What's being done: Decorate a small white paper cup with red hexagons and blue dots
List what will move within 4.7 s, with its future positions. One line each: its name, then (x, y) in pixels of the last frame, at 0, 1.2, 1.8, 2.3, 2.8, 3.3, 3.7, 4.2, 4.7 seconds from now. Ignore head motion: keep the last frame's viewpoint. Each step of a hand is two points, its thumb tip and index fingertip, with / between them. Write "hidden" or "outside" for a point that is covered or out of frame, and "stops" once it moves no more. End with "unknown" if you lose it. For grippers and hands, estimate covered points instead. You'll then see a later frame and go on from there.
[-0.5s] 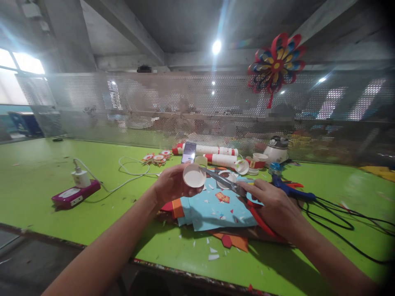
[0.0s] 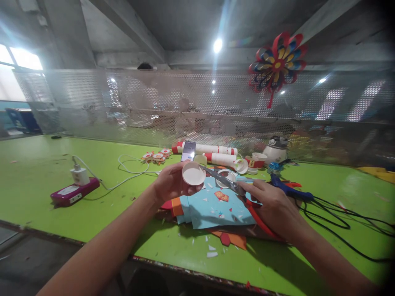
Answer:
small white paper cup: (193, 174) (191, 175) (194, 164) (195, 169) (195, 169) (194, 168) stops
red-handled scissors: (243, 194) (254, 195) (245, 200) (246, 204) (245, 204) (241, 203) (240, 201) stops
left hand: (189, 162)/(204, 174) (187, 162)/(202, 174) (196, 168)/(200, 154) (195, 173)/(203, 161) (195, 176)/(201, 164) (195, 174)/(197, 163) (195, 173)/(197, 161) (198, 174)/(198, 160) (198, 172)/(197, 161)
right hand: (251, 196)/(237, 184) (244, 192)/(238, 181) (241, 198)/(231, 190) (236, 207)/(228, 202) (235, 207)/(228, 204) (233, 207)/(226, 205) (233, 204)/(225, 202) (234, 201)/(227, 196) (236, 202)/(228, 192)

